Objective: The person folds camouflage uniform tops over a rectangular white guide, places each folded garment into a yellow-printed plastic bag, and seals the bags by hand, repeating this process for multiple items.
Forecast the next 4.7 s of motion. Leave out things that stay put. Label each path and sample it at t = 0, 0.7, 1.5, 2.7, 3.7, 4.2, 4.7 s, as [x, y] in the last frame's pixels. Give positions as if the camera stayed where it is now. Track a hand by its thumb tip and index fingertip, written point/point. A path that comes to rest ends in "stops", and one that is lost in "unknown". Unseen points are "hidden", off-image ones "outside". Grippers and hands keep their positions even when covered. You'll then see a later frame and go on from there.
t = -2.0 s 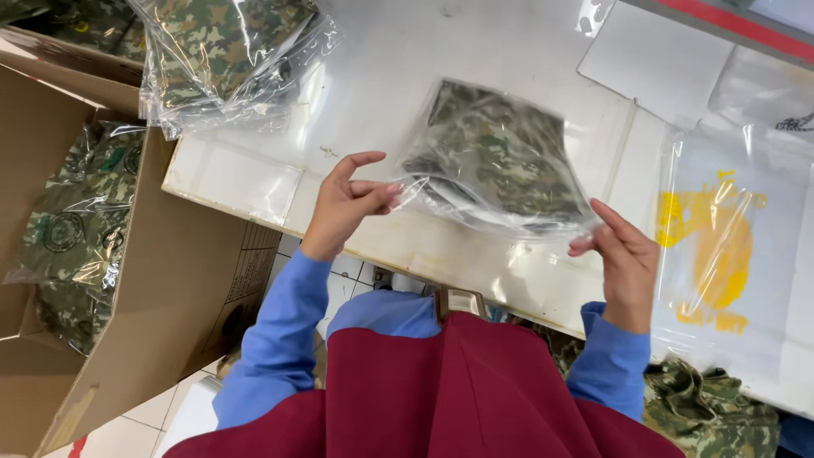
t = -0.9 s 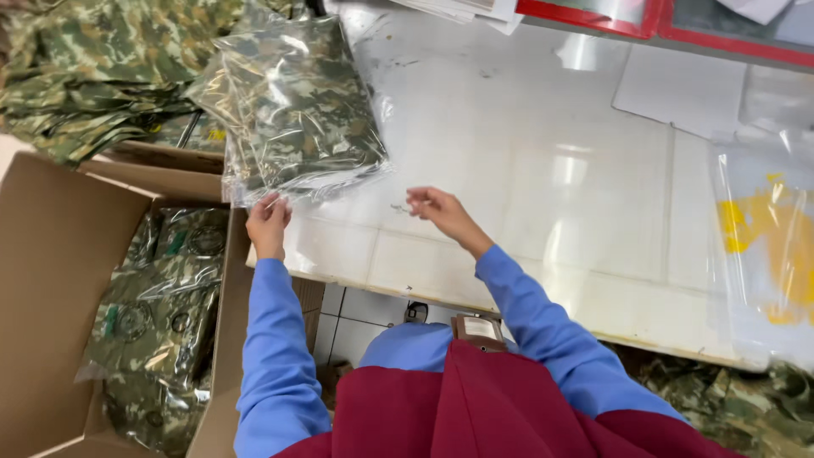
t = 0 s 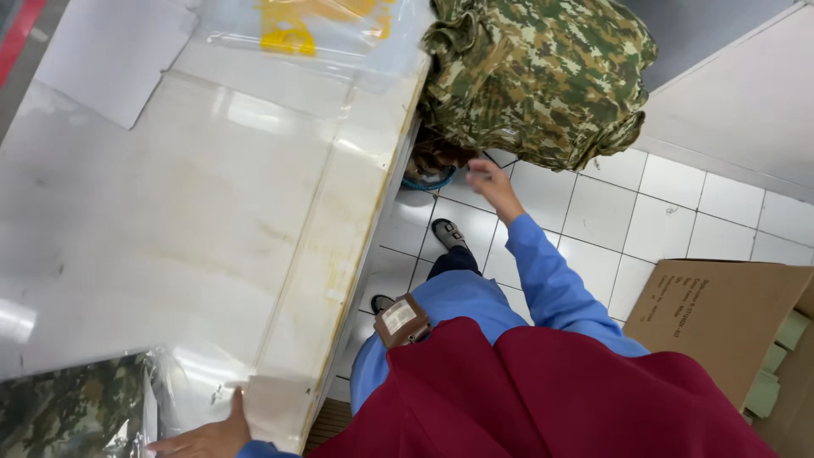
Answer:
camouflage shirt: [541, 76] [552, 40] outside [133, 197] [242, 251] stops
left hand: [239, 395]/[149, 446] [452, 167]/[393, 137] [577, 64]/[578, 39] unknown
right hand: [468, 176]/[468, 164] [469, 26]/[472, 36] [604, 4]/[607, 10] outside [138, 237]/[110, 209] outside outside

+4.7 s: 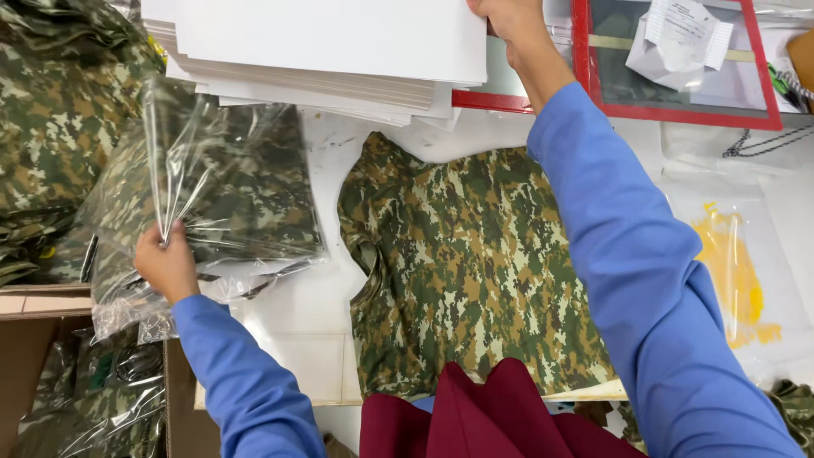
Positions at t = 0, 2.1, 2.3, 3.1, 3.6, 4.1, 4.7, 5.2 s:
bagged folded camouflage shirt: [252, 184] [252, 184] [252, 184] [252, 184] [252, 184] [252, 184] [252, 184] [228, 207]
bagged folded camouflage shirt: [153, 178] [97, 202] stops
camouflage shirt: [471, 274] [471, 274] [471, 274] [471, 274] [476, 271] [503, 276] [492, 296] [557, 280]
white cardboard folding guide: [331, 28] hidden [316, 26] [507, 163] [600, 230] [632, 255] [592, 246] [506, 259]
left hand: [177, 222]/[170, 230] [395, 263]/[372, 243] [394, 261]/[371, 243] [396, 257]/[371, 238] [442, 271]/[408, 239] [419, 276]/[364, 255] [335, 305]/[309, 306] [225, 242]/[221, 244]

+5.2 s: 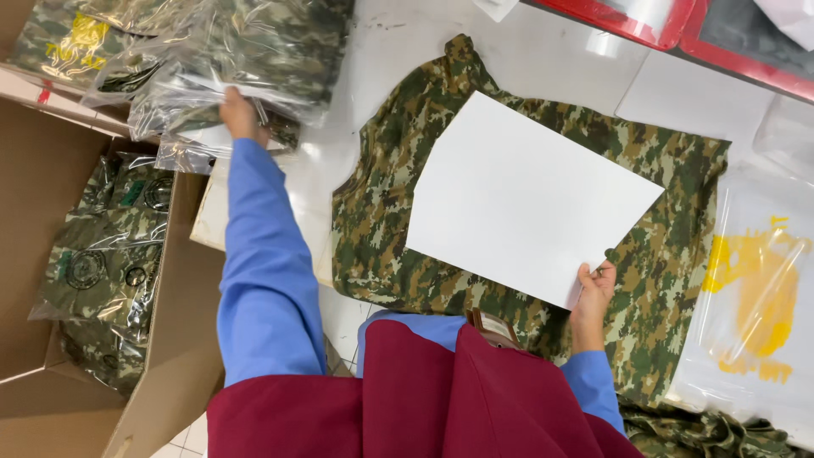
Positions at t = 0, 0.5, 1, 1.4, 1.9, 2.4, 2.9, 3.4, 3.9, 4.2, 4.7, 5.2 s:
bagged folded camouflage shirt: [261, 53] [197, 73] [192, 54] stops
camouflage shirt: [547, 223] [547, 223] [547, 223] [558, 222] [563, 207] [579, 211] [574, 196] [574, 200] [534, 222] [557, 231] [581, 230] [578, 226]
white cardboard folding guide: [524, 201] [454, 191] [440, 194] [439, 191] [476, 173] [476, 173] [476, 173] [476, 173] [476, 173] [486, 224] [551, 225] [551, 225]
left hand: [249, 87]/[247, 90] [206, 96]/[219, 98] [309, 264]/[277, 277] [377, 296]/[372, 290] [420, 174]/[413, 147] [414, 161]/[407, 161] [416, 115]/[411, 95] [405, 92]/[412, 85] [371, 179]/[379, 185] [390, 180]/[396, 182] [416, 157]/[432, 138] [441, 124]/[443, 120]
right hand: [586, 262]/[596, 260] [527, 241]/[534, 236] [503, 244]/[524, 245] [471, 253]/[489, 225] [488, 248]/[492, 232] [669, 317]/[664, 296] [699, 199]/[712, 174] [750, 214]/[747, 191] [682, 273]/[695, 276] [731, 281]/[747, 284] [601, 206]/[601, 200] [514, 294]/[504, 286]

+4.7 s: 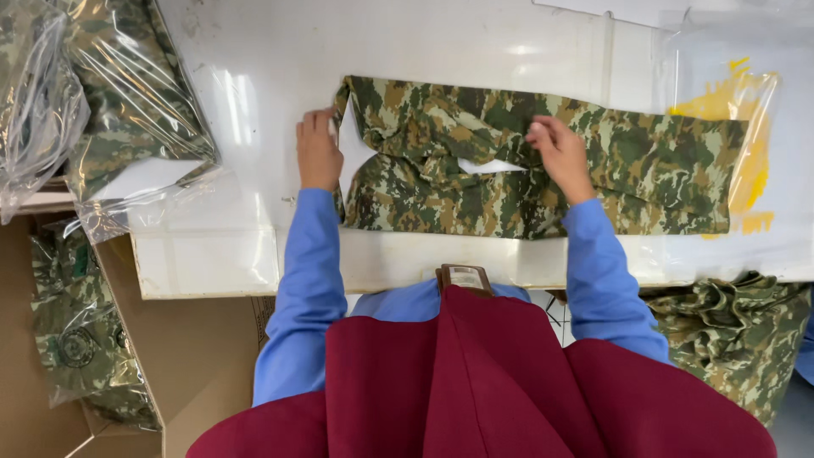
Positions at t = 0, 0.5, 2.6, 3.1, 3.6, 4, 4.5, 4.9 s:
camouflage shirt: [521, 163] [523, 158] [516, 169] [519, 168] [514, 159] [531, 149] [538, 158] [539, 156]
left hand: [329, 138]/[338, 111] [343, 91]/[343, 86] [370, 153]/[358, 152] [367, 156]/[352, 153] [361, 152]/[353, 158] [362, 155]/[354, 158] stops
right hand: [536, 127]/[538, 118] [470, 257]/[459, 250] unknown

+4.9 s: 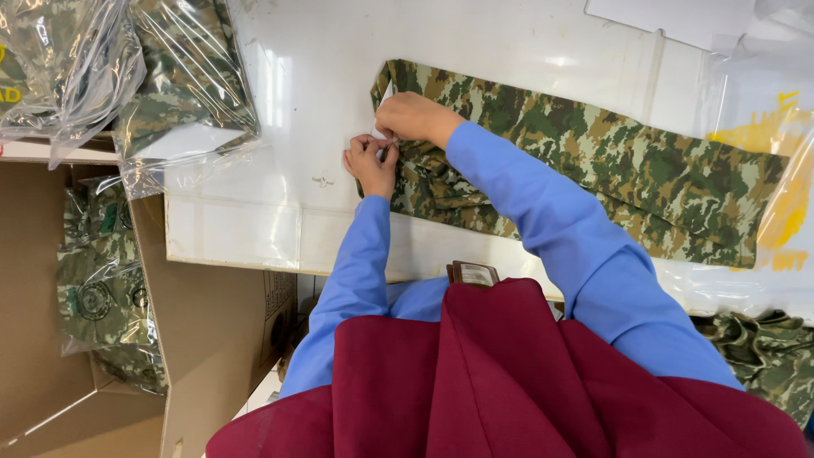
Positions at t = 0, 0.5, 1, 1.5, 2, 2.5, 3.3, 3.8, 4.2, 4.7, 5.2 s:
camouflage shirt: [572, 163] [570, 163] [576, 165] [575, 173] [542, 180] [436, 156] [453, 89] [463, 101] [459, 108] stops
white cardboard folding guide: [385, 95] [385, 95] [385, 95] [385, 95] [385, 95] [432, 151] [471, 198] [478, 208] stops
yellow-printed clear plastic bag: [769, 159] [769, 159] [769, 159] [769, 159] [769, 159] [769, 159] [769, 159] [778, 172] [682, 113] [491, 148] [498, 150]
small clear plastic clip: [388, 141] [394, 136] [401, 133] [401, 136] [369, 154] hidden hidden hidden hidden hidden hidden
left hand: [392, 146]/[386, 148] [390, 144]/[385, 147] [393, 146]/[382, 136] [395, 151]/[389, 141] [362, 163]/[356, 152] [345, 170]/[335, 159] [399, 170]/[389, 174] [414, 188]/[405, 181] [499, 208]/[488, 181] [461, 236]/[457, 215] [474, 247]/[462, 236]
right hand: [398, 135]/[397, 134] [402, 148]/[392, 132] [408, 131]/[395, 124] [396, 115]/[399, 124] [691, 177]/[754, 206] [421, 247]/[385, 228] [577, 205]/[580, 188] [752, 214]/[754, 215] [548, 197]/[547, 194] [462, 232]/[463, 218] [476, 227]/[471, 223]

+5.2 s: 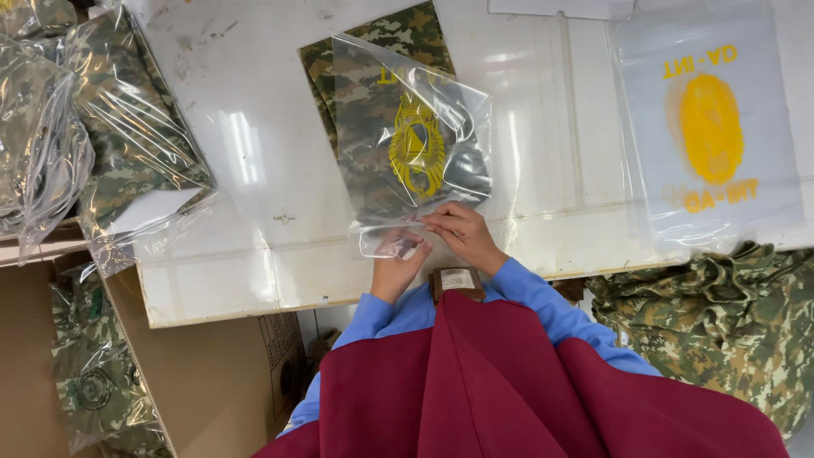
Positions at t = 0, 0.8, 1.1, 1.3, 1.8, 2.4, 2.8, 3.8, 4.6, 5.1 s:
camouflage shirt: [388, 114] [388, 114] [388, 114] [388, 114] [388, 114] [388, 114] [388, 114] [415, 180] [407, 178] [408, 185]
yellow-printed clear plastic bag: [415, 146] [444, 166] [435, 148] [416, 156] [367, 91] outside outside [314, 44] [340, 27] [355, 35]
left hand: [434, 244]/[421, 236] [437, 256]/[418, 262] [402, 223]/[408, 216] [344, 247]/[350, 233] [264, 165]/[232, 145] [293, 77]/[301, 85] [291, 46]/[286, 46] [414, 84]/[416, 61] [345, 140]/[302, 117] [329, 156]/[329, 160]
right hand: [427, 224]/[421, 221] [465, 201]/[458, 202] [421, 233]/[409, 226] [478, 236]/[466, 208] [492, 59]/[496, 43] outside/[415, 11] outside [452, 81]/[456, 70] [445, 89]/[457, 57] [463, 101]/[460, 100]

